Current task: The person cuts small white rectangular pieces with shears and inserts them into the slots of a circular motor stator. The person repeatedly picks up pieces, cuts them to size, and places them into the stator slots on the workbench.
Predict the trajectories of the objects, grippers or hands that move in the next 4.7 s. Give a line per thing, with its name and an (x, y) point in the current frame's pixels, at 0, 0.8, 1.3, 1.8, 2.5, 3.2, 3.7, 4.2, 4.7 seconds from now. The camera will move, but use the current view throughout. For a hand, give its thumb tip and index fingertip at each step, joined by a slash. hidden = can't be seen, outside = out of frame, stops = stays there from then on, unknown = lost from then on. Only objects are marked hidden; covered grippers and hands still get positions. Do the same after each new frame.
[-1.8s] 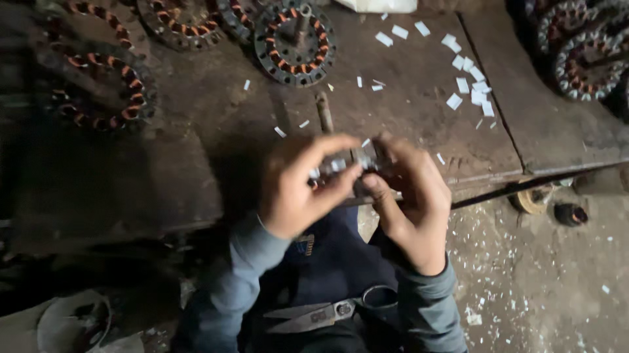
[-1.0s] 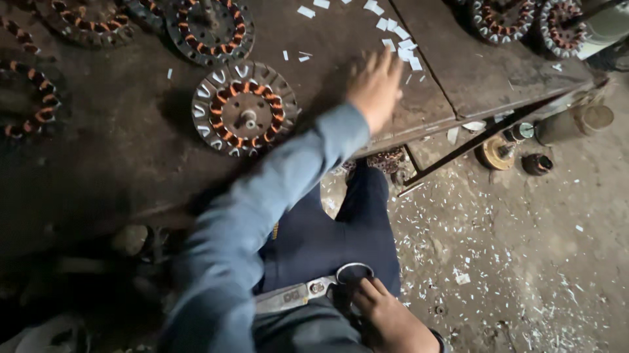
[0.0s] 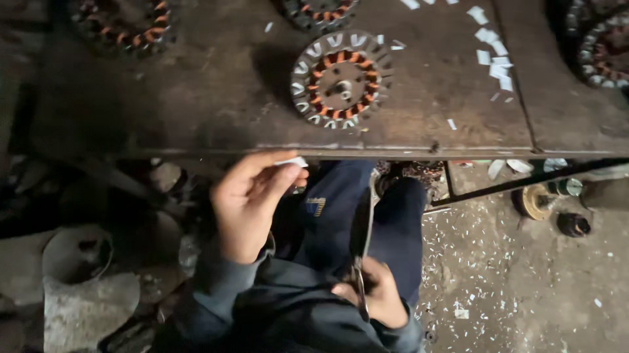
circular copper-wound stator with shaft: (341, 81) (341, 81) (341, 81) (341, 81) (341, 81) (347, 85) (347, 125) (348, 137) (347, 148)
large metal shears: (361, 255) (276, 218) (321, 257) (334, 257) stops
small white rectangular piece: (294, 162) (254, 196) (223, 185) (367, 210) hidden hidden (372, 125) (363, 139) hidden
left hand: (290, 171)/(291, 153) (243, 208)/(242, 199) (215, 190)/(206, 181) (355, 214)/(359, 203) (352, 209)/(342, 209) (355, 15)/(356, 10) (370, 128)/(359, 89) (359, 138)/(355, 105) (357, 154)/(358, 116)
right hand: (337, 293)/(347, 279) (267, 261)/(288, 237) (340, 287)/(347, 280) (371, 230)/(372, 222) (362, 201)/(359, 199) (369, 52)/(378, 59) (373, 130)/(394, 101) (371, 142)/(381, 122) (364, 157)/(376, 133)

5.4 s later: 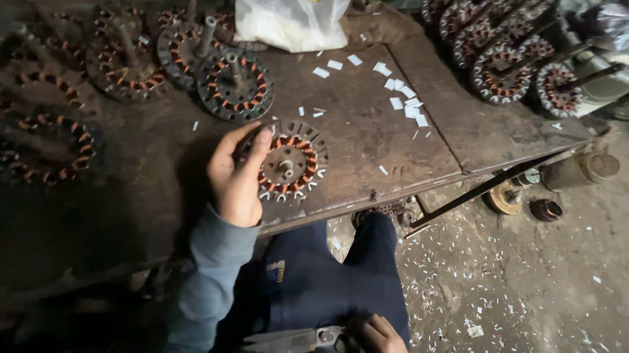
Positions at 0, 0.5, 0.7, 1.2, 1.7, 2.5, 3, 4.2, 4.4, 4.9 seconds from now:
circular copper-wound stator with shaft: (285, 162) (312, 156) stops
large metal shears: (322, 337) (328, 333) (340, 335) (396, 336) (405, 292) (392, 269) (390, 267) (347, 290) stops
small white rectangular piece: (396, 103) (396, 103) (396, 103) (392, 138) (389, 176) (384, 237) (384, 245) (383, 273) (388, 272) (367, 266)
left hand: (265, 135)/(259, 122) (359, 186)/(367, 169) (409, 123)/(416, 113) (368, 136)/(380, 115) (382, 186)/(384, 182) (375, 243)/(379, 230) (371, 251)/(374, 244) (375, 276)/(372, 264) (379, 277)/(378, 269) (366, 275)/(356, 277)
right hand: (353, 336)/(354, 326) (370, 345)/(362, 320) outside/(373, 329) outside/(382, 352) (379, 333)/(363, 302) (361, 310)/(378, 296) (362, 311)/(381, 299) (386, 336)/(380, 305) (393, 290)/(394, 281) (381, 279)/(378, 271)

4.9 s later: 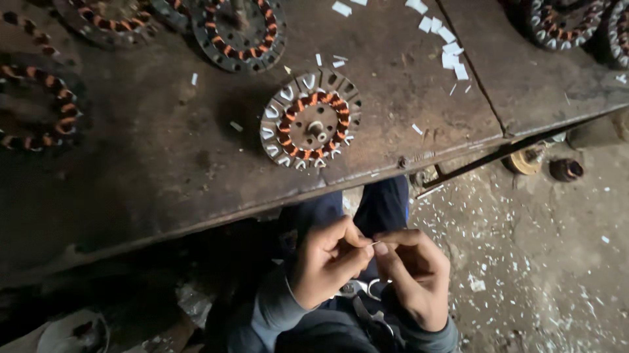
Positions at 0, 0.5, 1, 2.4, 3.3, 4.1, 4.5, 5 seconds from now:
circular copper-wound stator with shaft: (312, 120) (312, 120) (315, 125) (337, 195) (303, 119) (315, 128) stops
large metal shears: (350, 289) (350, 289) (350, 289) (350, 289) (350, 289) (350, 289) (365, 288) (382, 297)
small white rectangular piece: (374, 243) (329, 221) (328, 78) hidden hidden hidden hidden hidden
small white rectangular piece: (461, 72) (461, 72) (461, 72) (461, 72) (462, 57) (433, 151) (390, 211) (359, 217)
left hand: (371, 251)/(360, 253) (325, 215)/(305, 217) (317, 73)/(317, 51) (341, 217)/(338, 185) (311, 91)/(301, 60) (376, 227)/(374, 204) (393, 218)/(400, 208) (359, 227)/(358, 210)
right hand: (386, 253)/(384, 245) (332, 242)/(343, 228) (335, 85)/(343, 86) (359, 199)/(372, 180) (459, 76)/(468, 57) (444, 148)/(451, 141) (405, 295)/(408, 268) (391, 337)/(404, 331)

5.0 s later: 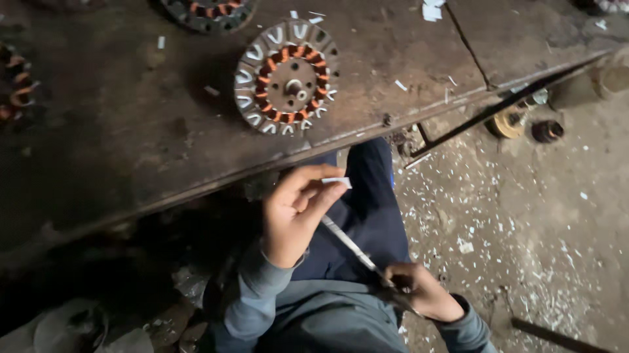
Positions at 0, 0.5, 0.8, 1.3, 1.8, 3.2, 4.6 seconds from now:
circular copper-wound stator with shaft: (288, 79) (288, 79) (288, 79) (288, 79) (288, 79) (265, 114) (266, 135)
large metal shears: (366, 261) (363, 224) (361, 224) (333, 268) (293, 291) stops
small white rectangular piece: (336, 181) (347, 202) (350, 206) (267, 200) (361, 209) (271, 96) hidden
left hand: (337, 192)/(335, 175) (335, 208)/(332, 190) (339, 214)/(338, 202) (271, 202)/(264, 186) (353, 214)/(355, 205) (260, 113)/(256, 89) (276, 141)/(250, 111)
right hand: (378, 300)/(390, 292) (340, 276)/(363, 226) (352, 245)/(371, 248) (377, 297)/(365, 274) (371, 214)/(369, 208) (305, 122)/(311, 117) (295, 137)/(308, 113)

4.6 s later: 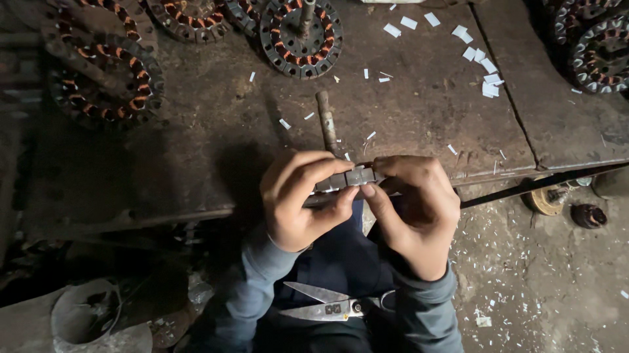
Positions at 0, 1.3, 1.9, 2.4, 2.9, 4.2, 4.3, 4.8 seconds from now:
circular copper-wound stator with shaft: (344, 178) (338, 139) stops
large metal shears: (350, 308) (345, 309) (380, 324) (454, 301) (395, 257) (360, 314) (352, 314) (352, 314)
small white rectangular piece: (489, 90) (489, 90) (480, 139) (469, 200) (391, 213) (378, 236) (397, 248) (379, 240)
left hand: (356, 186)/(344, 159) (471, 168)/(484, 152) (487, 81)/(485, 82) (464, 221)/(470, 204) (384, 223)/(387, 202) (369, 245)/(370, 232) (389, 247)/(391, 238) (378, 240)/(377, 238)
right hand: (367, 185)/(385, 168) (386, 342)/(384, 315) (403, 327)/(400, 311) (421, 330)/(419, 320) (368, 301)/(382, 269) (400, 346)/(390, 315) (397, 318)/(394, 293) (393, 242)/(391, 236)

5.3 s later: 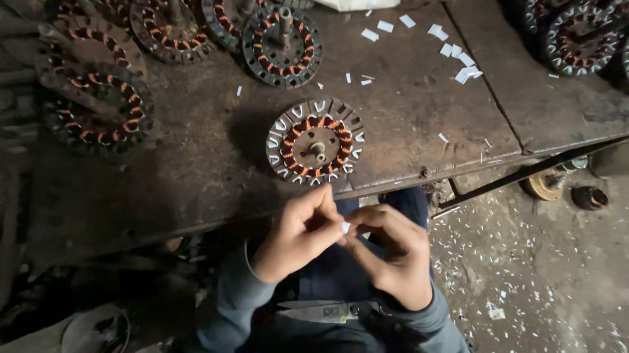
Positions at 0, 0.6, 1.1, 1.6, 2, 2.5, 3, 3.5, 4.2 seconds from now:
circular copper-wound stator with shaft: (316, 143) (329, 166) (319, 185) (324, 187) (324, 168) (326, 141) stops
large metal shears: (347, 311) (347, 311) (347, 311) (347, 311) (347, 311) (341, 300) (375, 299) (431, 272) (410, 247)
small white rectangular piece: (346, 227) (344, 206) (342, 185) (340, 195) hidden hidden hidden hidden hidden
left hand: (346, 222)/(332, 221) (335, 140)/(332, 135) (341, 205)/(328, 168) (333, 195)/(329, 169) (329, 144)/(325, 126) (444, 156)/(455, 132) (484, 99)/(474, 95) (412, 173)/(410, 166) (395, 222)/(400, 210)
right hand: (348, 240)/(356, 224) (351, 155)/(355, 155) (347, 191)/(356, 159) (342, 190)/(352, 171) (348, 202)/(360, 166) (379, 323)/(375, 307) (393, 320)/(394, 322) (394, 313)/(400, 311) (377, 282)/(399, 261)

